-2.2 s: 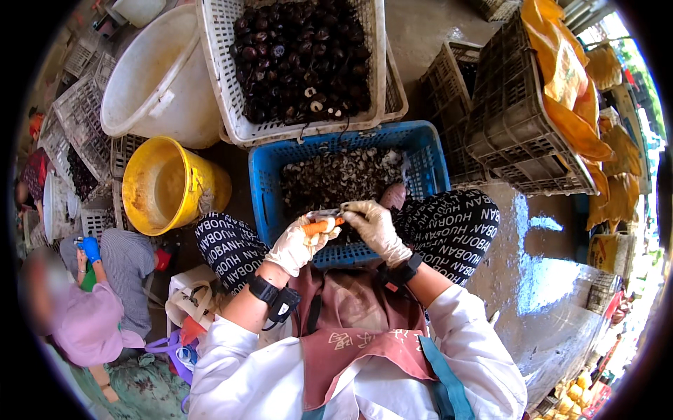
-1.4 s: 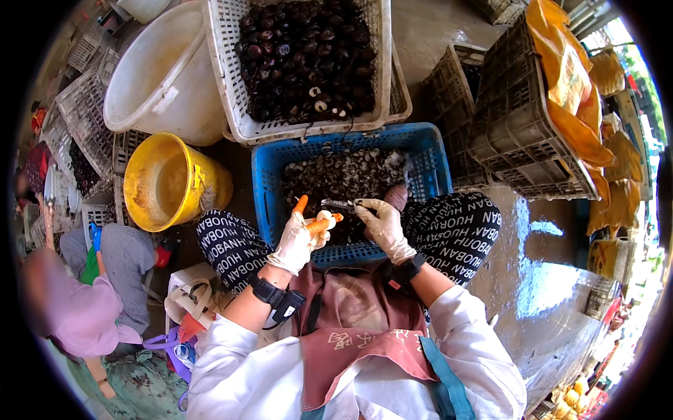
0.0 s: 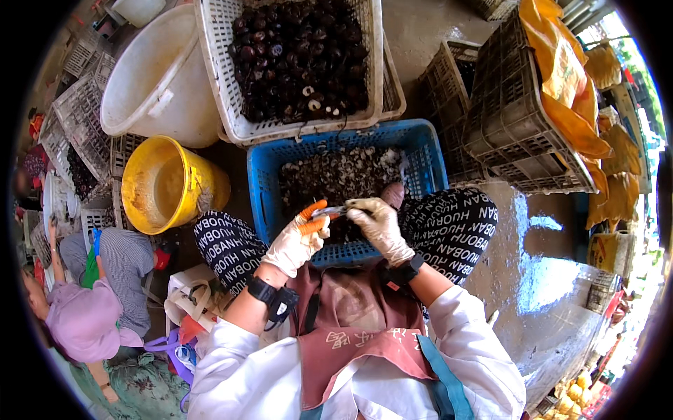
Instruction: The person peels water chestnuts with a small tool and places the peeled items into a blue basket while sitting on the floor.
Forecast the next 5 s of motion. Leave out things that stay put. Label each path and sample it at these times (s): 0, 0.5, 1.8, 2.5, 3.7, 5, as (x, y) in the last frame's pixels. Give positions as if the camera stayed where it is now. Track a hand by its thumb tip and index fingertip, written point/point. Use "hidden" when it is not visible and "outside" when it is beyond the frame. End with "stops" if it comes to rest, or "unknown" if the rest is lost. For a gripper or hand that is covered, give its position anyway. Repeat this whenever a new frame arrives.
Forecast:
small metal peeling knife: (333, 210) (342, 207) (331, 214) (336, 212) (342, 209) (331, 187)
water chestnut: (320, 216) (318, 225) (320, 220) (319, 222) (298, 200) hidden
left hand: (320, 224)/(325, 210) (314, 224)/(322, 214) (318, 226)/(325, 212) (321, 226)/(316, 206) (289, 188)/(308, 190) (308, 190)/(306, 164)
right hand: (354, 214)/(354, 206) (354, 212)/(355, 205) (346, 216)/(347, 208) (349, 214)/(351, 207) (356, 211)/(355, 217) (350, 194)/(348, 192)

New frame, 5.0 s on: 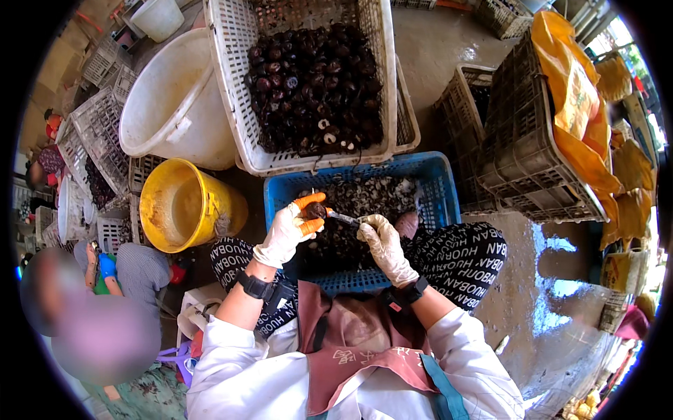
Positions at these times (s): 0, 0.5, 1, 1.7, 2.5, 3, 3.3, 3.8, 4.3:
small metal peeling knife: (345, 218) (359, 227) (347, 242) (338, 250) (357, 223) (356, 225) (356, 225) (350, 213) (340, 233)
water chestnut: (316, 211) (335, 248) (319, 239) (334, 248) (301, 183) hidden hidden hidden hidden
water chestnut: hidden hidden hidden hidden hidden hidden (325, 128) (314, 205) (332, 233)
left hand: (322, 223)/(321, 197) (339, 257)/(338, 239) (330, 250)/(323, 226) (342, 260)/(337, 238) (311, 185)/(308, 172) (333, 136)/(335, 128) (327, 135)/(328, 115) (316, 217)/(319, 190) (340, 245)/(338, 221)
right hand: (363, 226)/(361, 224) (368, 235)/(370, 230) (363, 248)/(363, 244) (354, 253)/(355, 243) (370, 231)/(367, 238) (368, 232)/(365, 235) (368, 231)/(363, 235) (365, 221)/(361, 225) (353, 240)/(353, 232)

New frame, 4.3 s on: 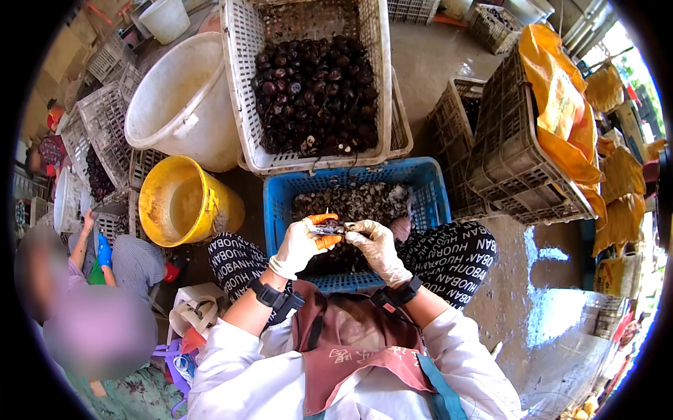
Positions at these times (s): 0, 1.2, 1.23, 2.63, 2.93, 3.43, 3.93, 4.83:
small metal peeling knife: (335, 229) (346, 244) (346, 247) (342, 245) (342, 243) (337, 242) stops
water chestnut: (328, 228) (321, 248) (322, 253) (312, 239) (314, 239) (313, 240) (323, 244) (329, 252)
left hand: (335, 239)/(334, 217) (325, 261)/(328, 239) (326, 264)/(331, 243) (324, 249)/(320, 230) (326, 250)/(320, 229) (321, 245)/(320, 236) (332, 251)/(329, 236) (334, 265)/(332, 248)
right hand: (348, 235)/(348, 228) (364, 242)/(365, 234) (365, 243)/(365, 235) (360, 248)/(360, 246) (359, 248)/(361, 245) (348, 244)/(352, 241) stops

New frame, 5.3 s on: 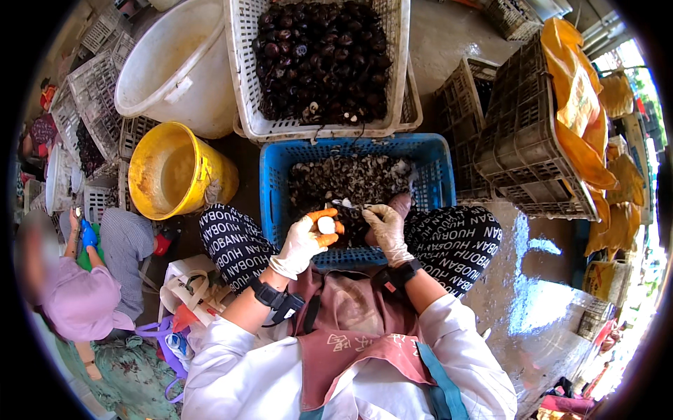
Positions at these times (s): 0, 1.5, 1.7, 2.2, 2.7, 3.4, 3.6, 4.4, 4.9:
small metal peeling knife: (352, 207) (334, 213) (327, 220) (334, 216) (340, 216) (330, 220) (348, 216) (336, 220) (337, 215)
left hand: (336, 238)/(336, 218) (315, 223)/(326, 211) (319, 227)/(327, 217) (316, 225)/(326, 218) (320, 224)/(327, 217) (328, 230)/(312, 202) (327, 227)/(333, 211) (324, 223)/(330, 211) (323, 226)/(326, 215)
right hand: (365, 213)/(367, 211) (350, 218)/(351, 212) (347, 218)/(347, 211) (351, 219)/(352, 214) (354, 219)/(356, 214) (348, 224)/(350, 220) (357, 219)/(359, 219) (357, 223)/(359, 214) (355, 221)/(357, 211)

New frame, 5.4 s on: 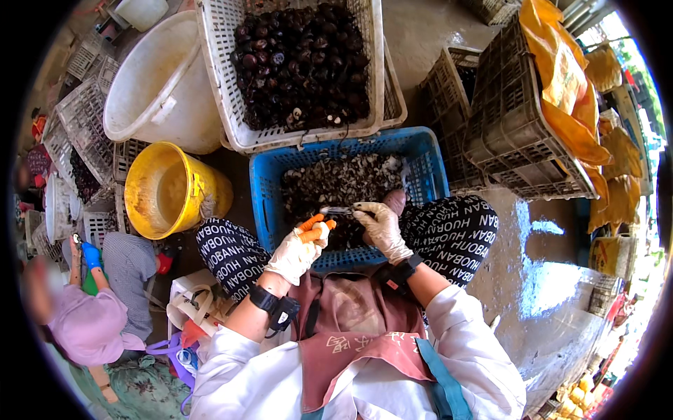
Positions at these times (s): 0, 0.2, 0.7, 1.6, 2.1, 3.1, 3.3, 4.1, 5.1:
small metal peeling knife: (340, 210) (334, 214) (324, 220) (340, 212) (326, 224) (359, 199) (354, 199) (346, 200) (322, 204)
water chestnut: (319, 227) (318, 228) (319, 228) (320, 227) (311, 226) (287, 210) (240, 179) hidden hidden
water chestnut: hidden hidden hidden hidden hidden hidden hidden (300, 107) (315, 203)
left hand: (314, 225)/(321, 217) (316, 227)/(321, 221) (316, 229)/(321, 219) (319, 230)/(319, 213) (302, 220)/(312, 210) (283, 206)/(291, 199) (229, 169)/(246, 162) (307, 111)/(296, 99) (325, 214)/(322, 194)
right hand: (352, 215)/(353, 208) (346, 219)/(347, 211) (342, 222)/(342, 215) (351, 217)/(351, 209) (345, 222)/(346, 214) (366, 208)/(364, 216) (364, 207)/(362, 214) (357, 208)/(356, 215) (338, 208)/(337, 201)

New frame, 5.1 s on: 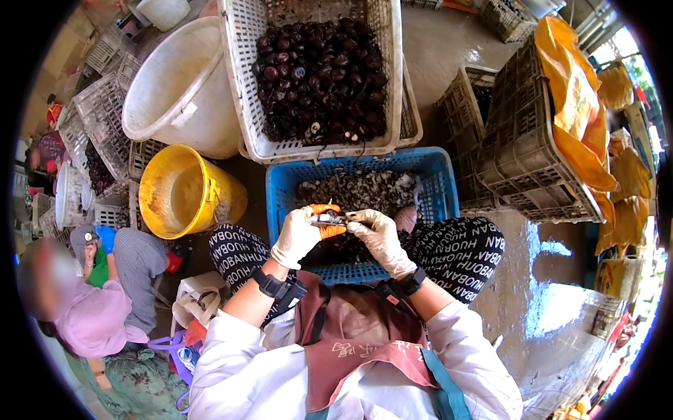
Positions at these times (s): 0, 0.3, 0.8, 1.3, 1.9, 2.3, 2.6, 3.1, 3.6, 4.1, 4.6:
small metal peeling knife: (335, 219) (359, 216) (354, 216) (353, 217) (350, 216) (347, 204) (346, 213) (348, 220) (350, 240) (348, 222) (350, 227)
water chestnut: (329, 218) (333, 237) (332, 237) (292, 159) hidden hidden hidden hidden hidden hidden hidden
water chestnut: hidden hidden hidden hidden (283, 128) (319, 191) (322, 208) (323, 217) (327, 243) (334, 238) (339, 241)
left hand: (338, 229)/(336, 210) (340, 246)/(339, 232) (339, 247)/(339, 231) (299, 165)/(298, 148) (282, 127)/(285, 121) (322, 201)/(323, 177) (330, 216)/(330, 191) (337, 228)/(332, 203) (336, 254)/(334, 234) (346, 249)/(344, 228) (347, 251)/(345, 234)
right hand: (351, 225)/(350, 217) (370, 225)/(372, 221) (371, 225)/(372, 220) (368, 226)/(367, 223) (365, 224)/(363, 223) (364, 215)/(364, 208) (364, 220)/(365, 213) (369, 226)/(371, 218) (367, 241)/(369, 234) (361, 229)/(361, 223) (365, 233)/(364, 229)

